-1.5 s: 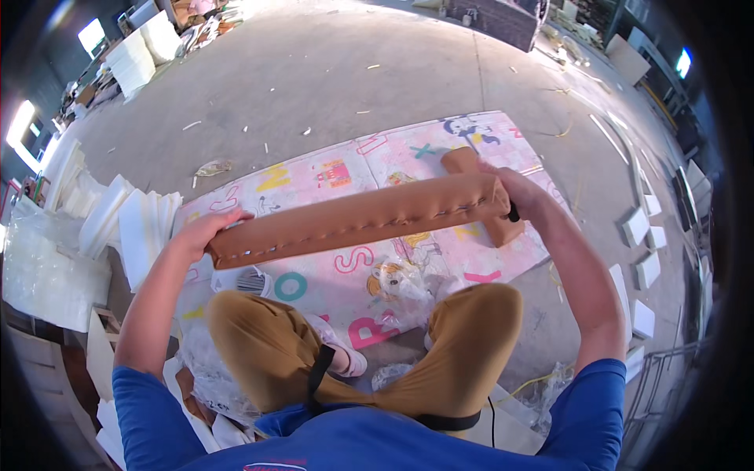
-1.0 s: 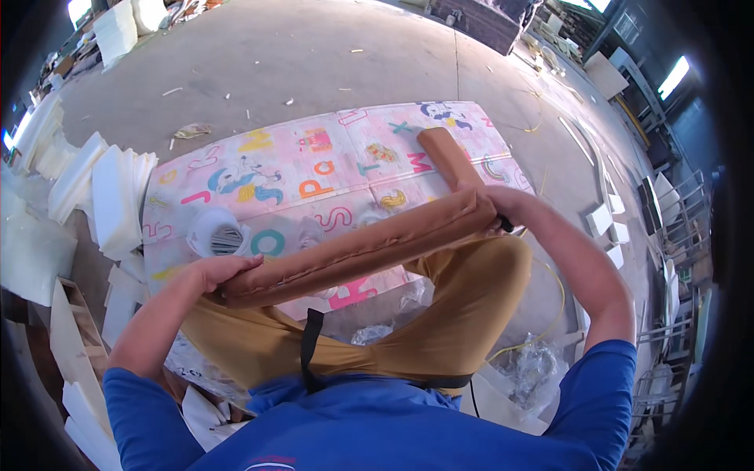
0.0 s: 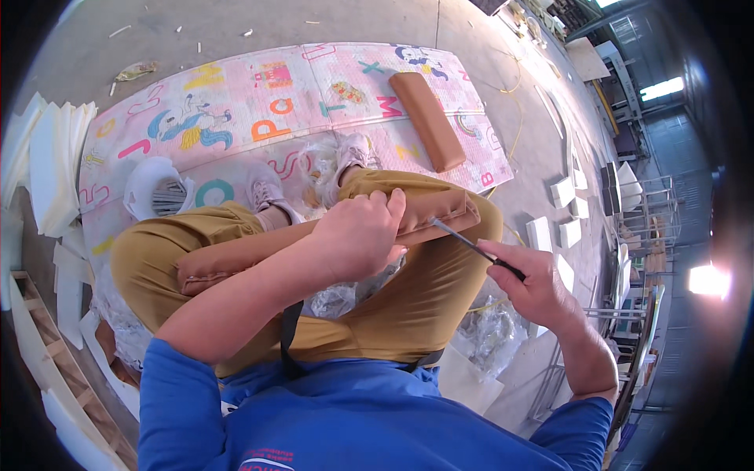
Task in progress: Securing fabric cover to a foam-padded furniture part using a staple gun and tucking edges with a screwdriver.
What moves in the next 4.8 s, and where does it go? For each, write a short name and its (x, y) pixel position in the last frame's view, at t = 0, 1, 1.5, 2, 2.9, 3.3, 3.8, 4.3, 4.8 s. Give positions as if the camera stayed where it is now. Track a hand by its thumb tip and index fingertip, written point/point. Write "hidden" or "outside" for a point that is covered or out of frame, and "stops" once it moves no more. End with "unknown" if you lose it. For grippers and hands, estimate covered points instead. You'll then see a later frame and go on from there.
black-handled screwdriver: (481, 251) (479, 257) (470, 250) (451, 242) (471, 239) (461, 229) (458, 237) (453, 255) (446, 245)
left hand: (397, 253)/(392, 195) (407, 252)/(408, 199) (407, 249)/(409, 199) (399, 236)/(392, 202) (404, 242)/(406, 196) (398, 237)/(395, 202) (397, 234)/(394, 202) (395, 240)/(395, 199) (393, 239)/(393, 191)
right hand: (495, 274)/(483, 243) (496, 284)/(488, 258) (502, 284)/(482, 257) (471, 279)/(460, 252) (502, 270)/(484, 246) (496, 258)/(475, 238) (481, 269)/(471, 245) (458, 281)/(459, 252) (449, 278)/(449, 254)

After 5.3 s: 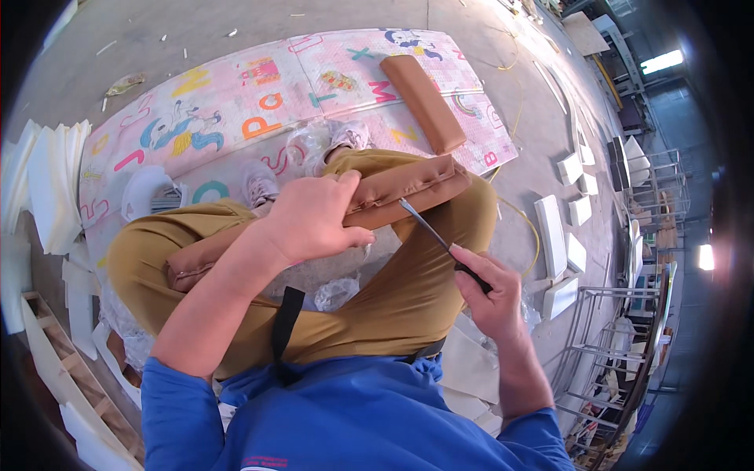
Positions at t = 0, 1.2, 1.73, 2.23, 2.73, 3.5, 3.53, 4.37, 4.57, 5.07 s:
long brown upholstered panel: (320, 220) (308, 228) (318, 232) (320, 229) (310, 226) (303, 229) (302, 226) (295, 228) stops
black-handled screwdriver: (447, 245) (420, 227) (423, 247) (441, 238) hidden hidden hidden hidden hidden hidden
left hand: (362, 240)/(348, 188) (363, 227)/(344, 200) (369, 235)/(356, 197) (367, 236)/(355, 192) (338, 234)/(324, 201) (342, 243)/(345, 194) (343, 242)/(345, 191) (363, 199)/(368, 188) (364, 199)/(368, 190) (370, 205)/(376, 194)
right hand: (460, 274)/(454, 250) (445, 260)/(428, 234) (437, 286)/(432, 261) (452, 255)/(437, 240) (479, 271)/(477, 263) (397, 215)/(387, 190) (397, 210)/(388, 187) (396, 193)/(391, 185) (396, 194)/(393, 187) (400, 202)/(391, 184)

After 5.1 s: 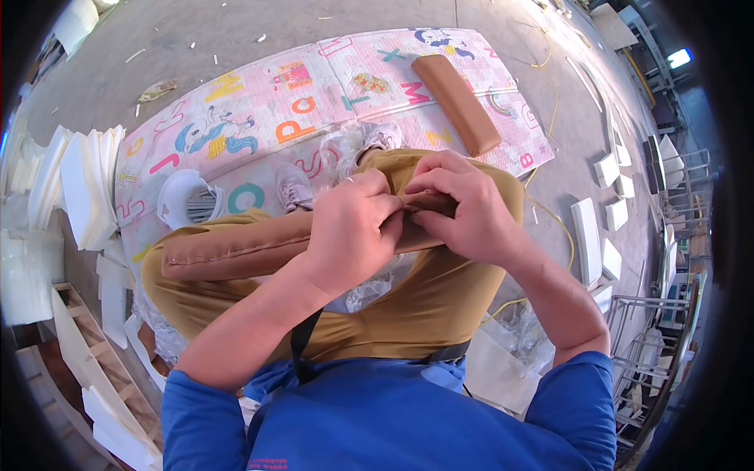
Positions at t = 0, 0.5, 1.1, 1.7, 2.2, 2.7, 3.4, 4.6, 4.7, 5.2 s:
left hand: (395, 213)/(400, 202) (394, 217)/(401, 208) (392, 216)/(398, 205) (397, 217)/(404, 208) (393, 215)/(401, 205) (400, 215)/(407, 205) (367, 234)/(377, 175) (409, 236)/(419, 196) (412, 213)/(417, 188) (377, 233)/(373, 225)
right hand: (424, 211)/(415, 193) (434, 217)/(424, 205) (432, 209)/(431, 199) (429, 220)/(419, 205) (430, 217)/(422, 209) (434, 213)/(432, 200) (439, 221)/(436, 219) (446, 228)/(433, 218) (446, 224)/(433, 215) (437, 217)/(430, 209)

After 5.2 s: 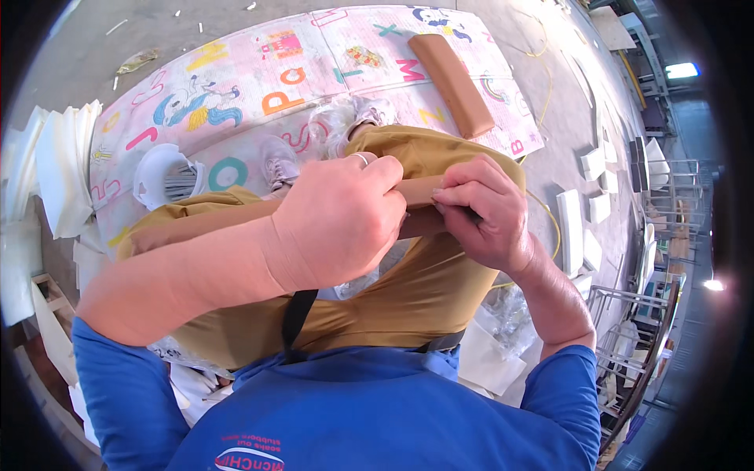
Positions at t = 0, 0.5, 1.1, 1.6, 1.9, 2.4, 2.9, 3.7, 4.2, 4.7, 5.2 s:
long brown upholstered panel: (318, 224) (314, 231) (317, 237) (323, 244) (340, 229) (345, 226) (335, 189) (325, 181) (327, 183) (324, 190) (324, 193)
left hand: (385, 220)/(383, 212) (388, 224)/(384, 223) (409, 201)/(407, 180) (332, 295)/(383, 192) (372, 265)/(390, 134) (385, 197)/(322, 114) (312, 62)/(299, 42) (311, 60)/(301, 21) (301, 60)/(284, 32) (316, 77)/(293, 36) (309, 88)/(294, 37)
right hand: (448, 204)/(445, 196) (422, 215)/(416, 197) (441, 228)/(425, 211) (443, 256)/(418, 232) (503, 190)/(481, 158) (421, 121)/(394, 101) (382, 100)/(349, 87) (336, 79)/(345, 85) (327, 71)/(341, 82) (322, 64)/(330, 77) (318, 66)/(321, 77)

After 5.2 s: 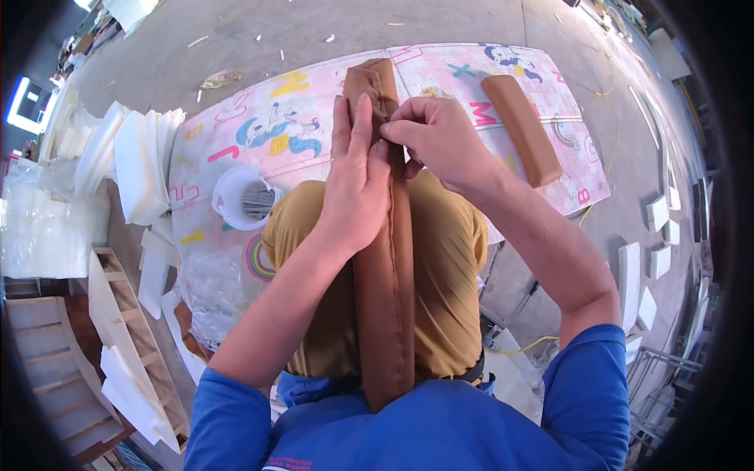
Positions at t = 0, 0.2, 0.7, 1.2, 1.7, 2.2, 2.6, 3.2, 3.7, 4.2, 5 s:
long brown upholstered panel: (383, 241) (381, 242) (363, 250) (371, 243) (370, 228) (363, 235) (365, 238) (365, 239) stops
grey and red pneumatic staple gun: (489, 327) (489, 327) (489, 327) (480, 313) (537, 136) (312, 112) (290, 132) (293, 135) (309, 127) (378, 139) (380, 135)
left hand: (377, 147)/(364, 98) (378, 149)/(362, 97) (360, 135)/(338, 94) (369, 155)/(340, 101) (376, 165)/(340, 101) stops
right hand: (384, 127)/(388, 136) (380, 129)/(384, 138) (524, 267)/(521, 271) (469, 335)/(477, 318) (551, 195)/(549, 170) (487, 141)/(468, 120) (494, 139)/(470, 114) (492, 136)/(466, 111) (480, 133)/(461, 115) (501, 146)/(484, 132) (491, 149)/(472, 131)

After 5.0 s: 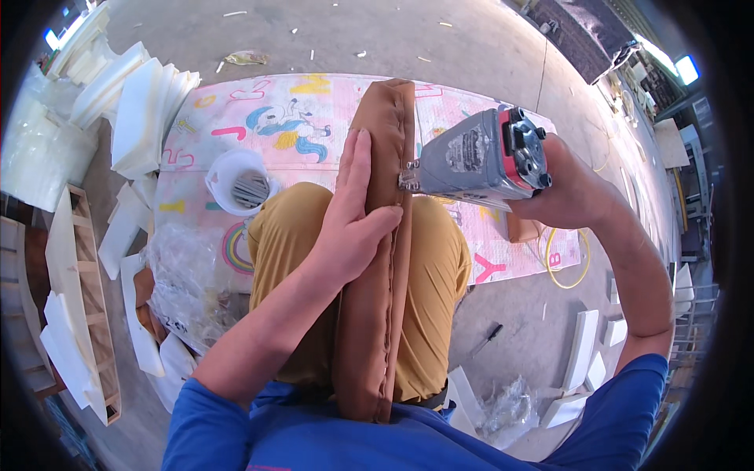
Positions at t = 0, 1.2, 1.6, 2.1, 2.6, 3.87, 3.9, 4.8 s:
long brown upholstered panel: (375, 252) (380, 253) (376, 252) (397, 258) (396, 268) (339, 283) (339, 285) (316, 308)
grey and red pneumatic staple gun: (477, 159) (486, 183) (482, 187) (484, 321) (452, 384) stops
left hand: (392, 209)/(363, 132) (383, 203)/(364, 140) (373, 200)/(358, 141) (403, 211)/(414, 158) (413, 200)/(416, 152) (143, 251)/(162, 218) (146, 254)/(164, 221) (118, 274)/(135, 214)
right hand: (512, 196)/(501, 177) (519, 223)/(507, 192) (516, 219)/(513, 194) (472, 334)/(480, 325) (481, 251)/(481, 231) (500, 324)/(491, 233) (506, 324)/(501, 241) (498, 327)/(525, 240)

